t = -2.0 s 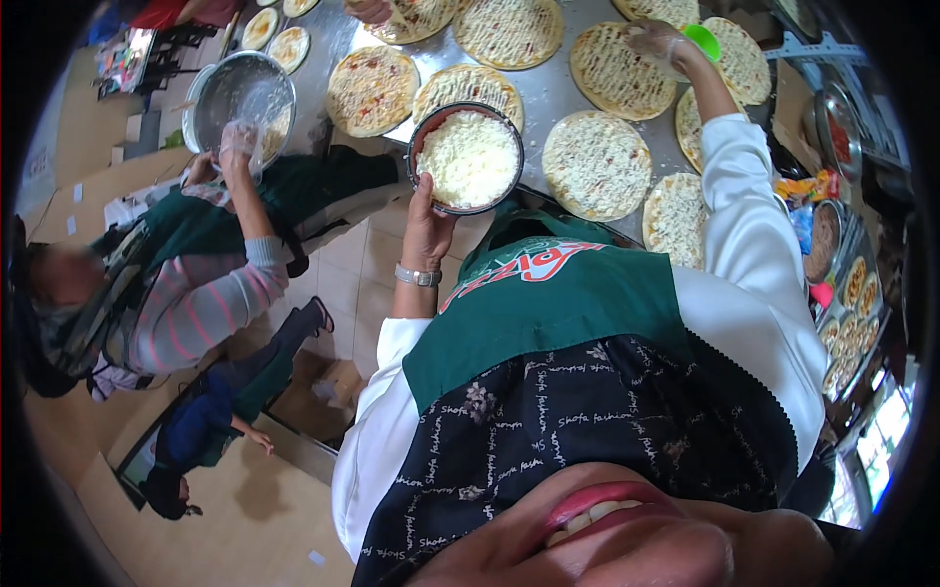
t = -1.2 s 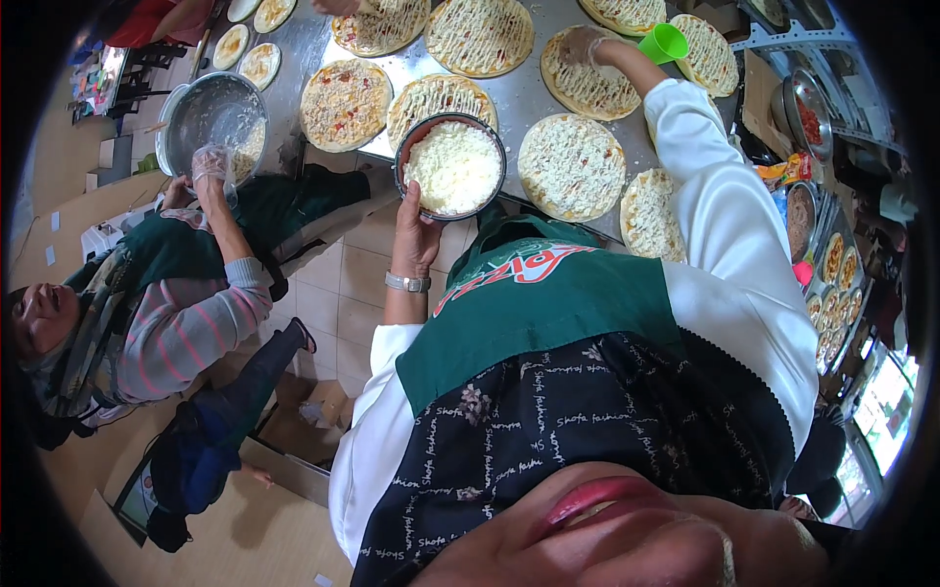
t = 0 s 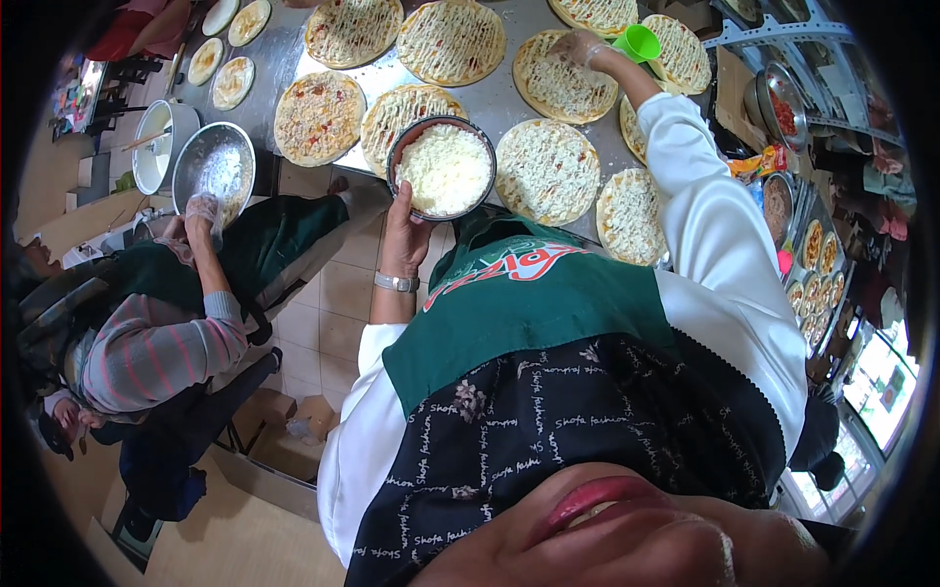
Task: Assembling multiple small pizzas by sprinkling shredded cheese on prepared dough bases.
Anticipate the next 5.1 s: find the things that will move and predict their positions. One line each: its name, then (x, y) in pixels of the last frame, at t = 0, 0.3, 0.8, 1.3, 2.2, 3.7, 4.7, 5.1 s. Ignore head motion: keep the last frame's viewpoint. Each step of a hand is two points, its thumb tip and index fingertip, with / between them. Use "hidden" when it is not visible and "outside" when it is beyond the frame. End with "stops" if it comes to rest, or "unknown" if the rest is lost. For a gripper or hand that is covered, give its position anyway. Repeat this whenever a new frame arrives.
dark round bowl of shredded cheese: (442, 167) (438, 175) (455, 165) (472, 147) (501, 120) (467, 160) (446, 175) (417, 205)
left hand: (401, 189)/(418, 173) (401, 193)/(419, 178) (418, 174)/(438, 172) (450, 150)/(460, 151) (474, 121)/(479, 122) (440, 166)/(450, 167) (412, 187)/(429, 183) (389, 222)/(393, 204)
right hand: (552, 54)/(540, 46) (573, 69)/(570, 65) (578, 56)/(573, 47) (471, 154)/(460, 130) (569, 75)/(559, 68) (540, 67)/(541, 63) (414, 179)/(402, 178) (340, 312)/(309, 322)

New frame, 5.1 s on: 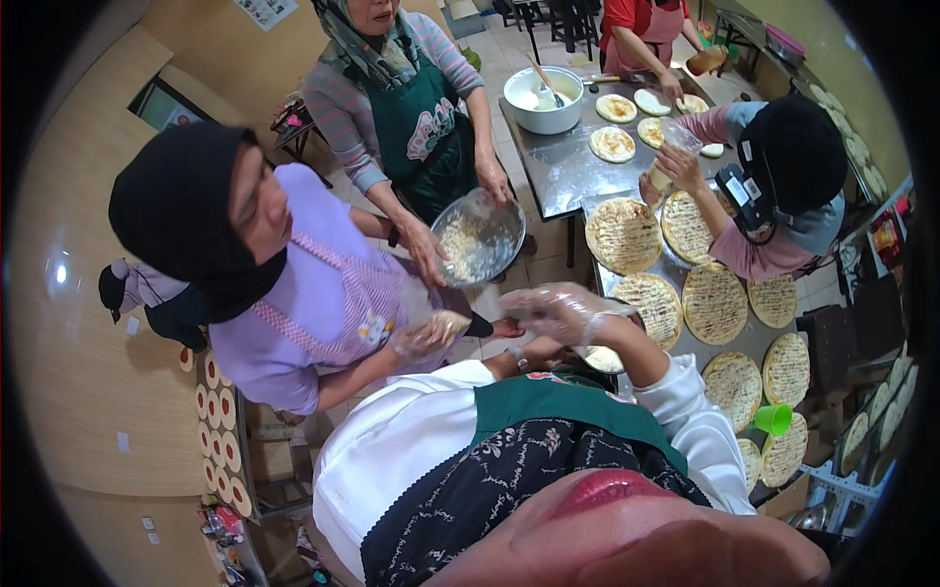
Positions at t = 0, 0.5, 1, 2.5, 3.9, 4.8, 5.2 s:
dark round bowl of shredded cheese: (604, 349) (595, 300) (590, 323) (659, 396) (644, 379) (678, 389) (674, 358)
left hand: (584, 332)/(595, 328) (564, 340)/(574, 327) (569, 314)/(582, 313) (650, 373)/(649, 383) (626, 354)/(628, 364) (672, 368)/(666, 376) (663, 339)/(661, 348)
right hand: (530, 327)/(510, 301) (442, 351)/(412, 344) (569, 304)/(563, 296) (732, 414)/(736, 404) (732, 365)/(734, 359) (688, 398)/(689, 392) (735, 381)/(733, 376)

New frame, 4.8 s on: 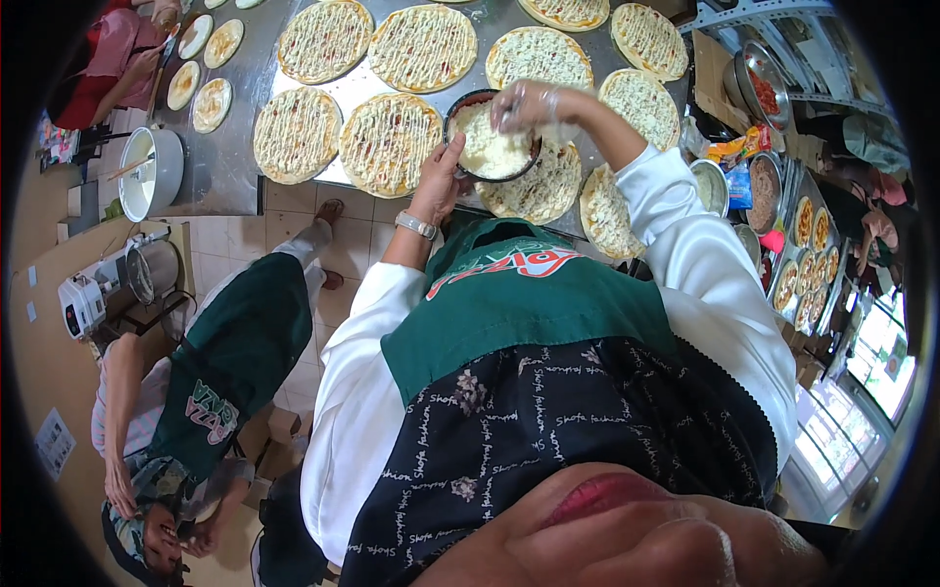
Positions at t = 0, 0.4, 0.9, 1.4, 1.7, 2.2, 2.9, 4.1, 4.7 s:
dark round bowl of shredded cheese: (492, 136) (452, 127) (425, 161) (428, 162) (439, 164) (454, 154) (418, 170) (343, 243) (316, 240)
left hand: (459, 136)/(470, 143) (419, 136)/(433, 138) (386, 175)/(406, 166) (385, 176)/(407, 162) (400, 172)/(420, 169) (416, 159)/(437, 156) (384, 181)/(403, 179) (319, 265)/(335, 247) (289, 259)/(311, 244)
right hand: (506, 132)/(500, 126) (530, 61)/(524, 60) (589, 67)/(598, 63) (568, 76)/(564, 73) (513, 91)/(511, 87) (451, 178)/(447, 159) (437, 208)/(422, 195) (371, 144)/(365, 138) (371, 134)/(365, 132)

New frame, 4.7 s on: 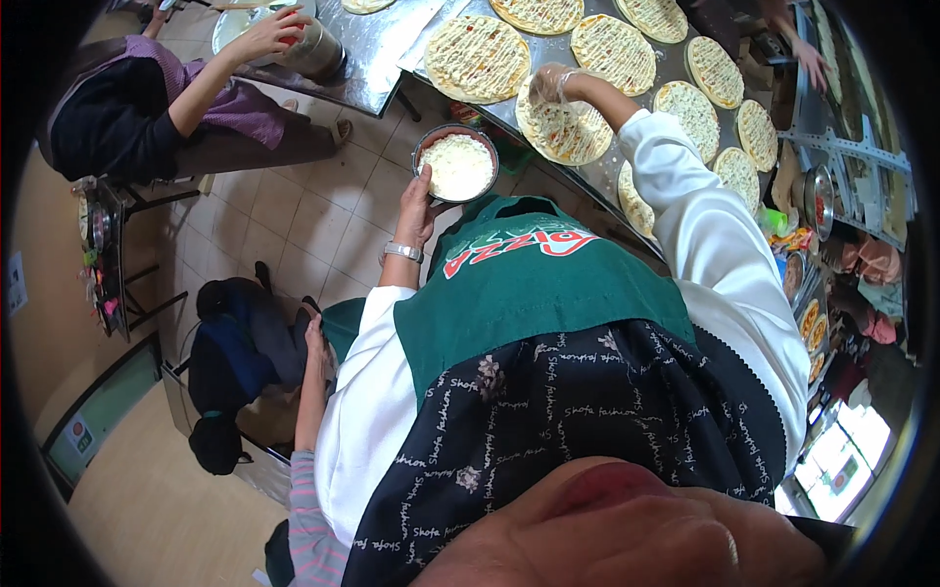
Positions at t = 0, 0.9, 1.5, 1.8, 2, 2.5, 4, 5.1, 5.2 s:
dark round bowl of shredded cheese: (455, 164) (460, 153) (460, 149) (467, 145) (463, 145) (484, 134) (487, 107) (468, 142) (466, 143)
left hand: (424, 168)/(438, 167) (427, 152)/(445, 158) (426, 148)/(444, 152) (431, 142)/(448, 147) (432, 140)/(450, 147) (452, 126)/(467, 135) (453, 102)/(469, 107) (433, 141)/(449, 142) (433, 141)/(450, 142)
right hand: (543, 99)/(534, 94) (595, 104)/(600, 101) (594, 113)/(593, 112) (608, 123)/(603, 122) (601, 141)/(599, 137) (603, 123)/(602, 119) (599, 97)/(595, 92) (546, 97)/(541, 92) (566, 88)/(566, 85)

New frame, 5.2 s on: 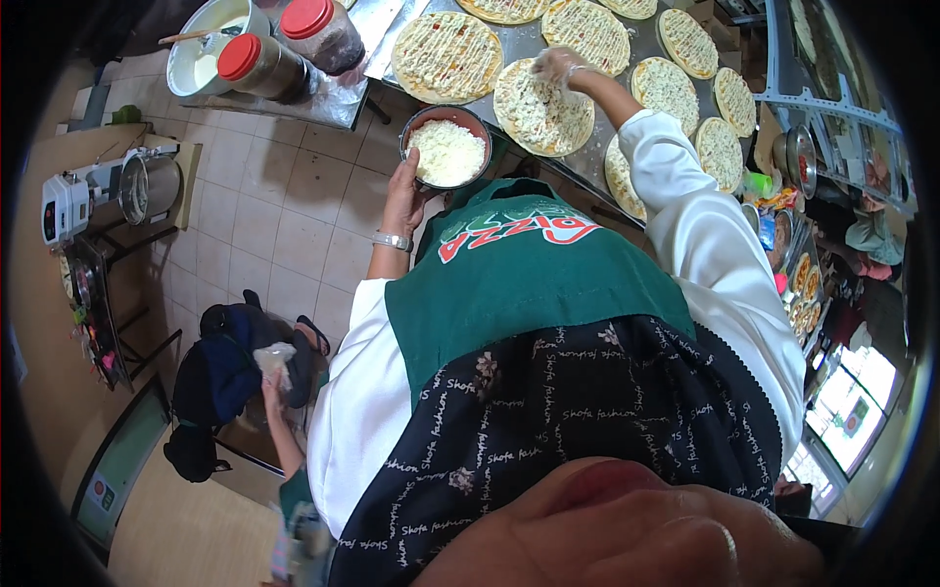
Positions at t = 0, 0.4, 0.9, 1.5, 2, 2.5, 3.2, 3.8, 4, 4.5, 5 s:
dark round bowl of shredded cheese: (445, 148) (447, 146) (455, 147) (456, 149) (487, 136) (479, 129) (431, 152) (426, 157) (434, 157) (449, 161) (469, 171)
left hand: (411, 152)/(427, 148) (412, 148)/(429, 151) (419, 147)/(436, 146) (420, 148)/(435, 153) (453, 127)/(470, 134) (441, 125)/(457, 124) (394, 159)/(410, 154) (389, 164)/(407, 158) (394, 162)/(412, 158) (411, 160)/(429, 157) (436, 171)/(451, 173)
right hand: (541, 76)/(540, 72) (586, 115)/(583, 113) (569, 80)/(574, 78) (561, 76)/(562, 76) (495, 166)/(485, 150) (570, 99)/(563, 91) (539, 56)/(536, 53) (527, 83)/(524, 78) (535, 87)/(534, 79) (580, 132)/(577, 124) (555, 121)/(550, 115)

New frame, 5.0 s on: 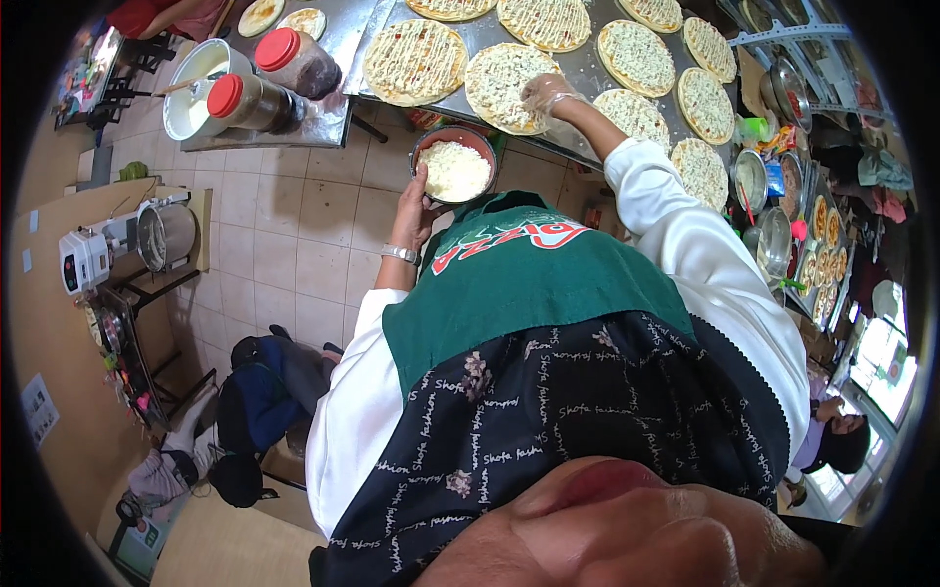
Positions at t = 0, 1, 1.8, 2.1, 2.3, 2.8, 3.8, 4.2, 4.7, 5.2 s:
dark round bowl of shredded cheese: (452, 164) (445, 165) (360, 104) (363, 88) (359, 92) (334, 117) (335, 129) stops
left hand: (418, 169)/(437, 171) (412, 173)/(427, 176) (330, 106)/(351, 109) (334, 87)/(353, 92) (329, 92)/(348, 95) (301, 123)/(323, 123) (305, 134)/(326, 134) unknown
right hand: (530, 103)/(524, 99) (531, 73)/(529, 73) (359, 134)/(355, 121) (369, 76)/(367, 71) (407, 43)/(407, 39) (407, 39)/(402, 38) (464, 24)/(465, 23) (399, 30)/(396, 31) (426, 63)/(426, 58) (464, 39)/(466, 39)

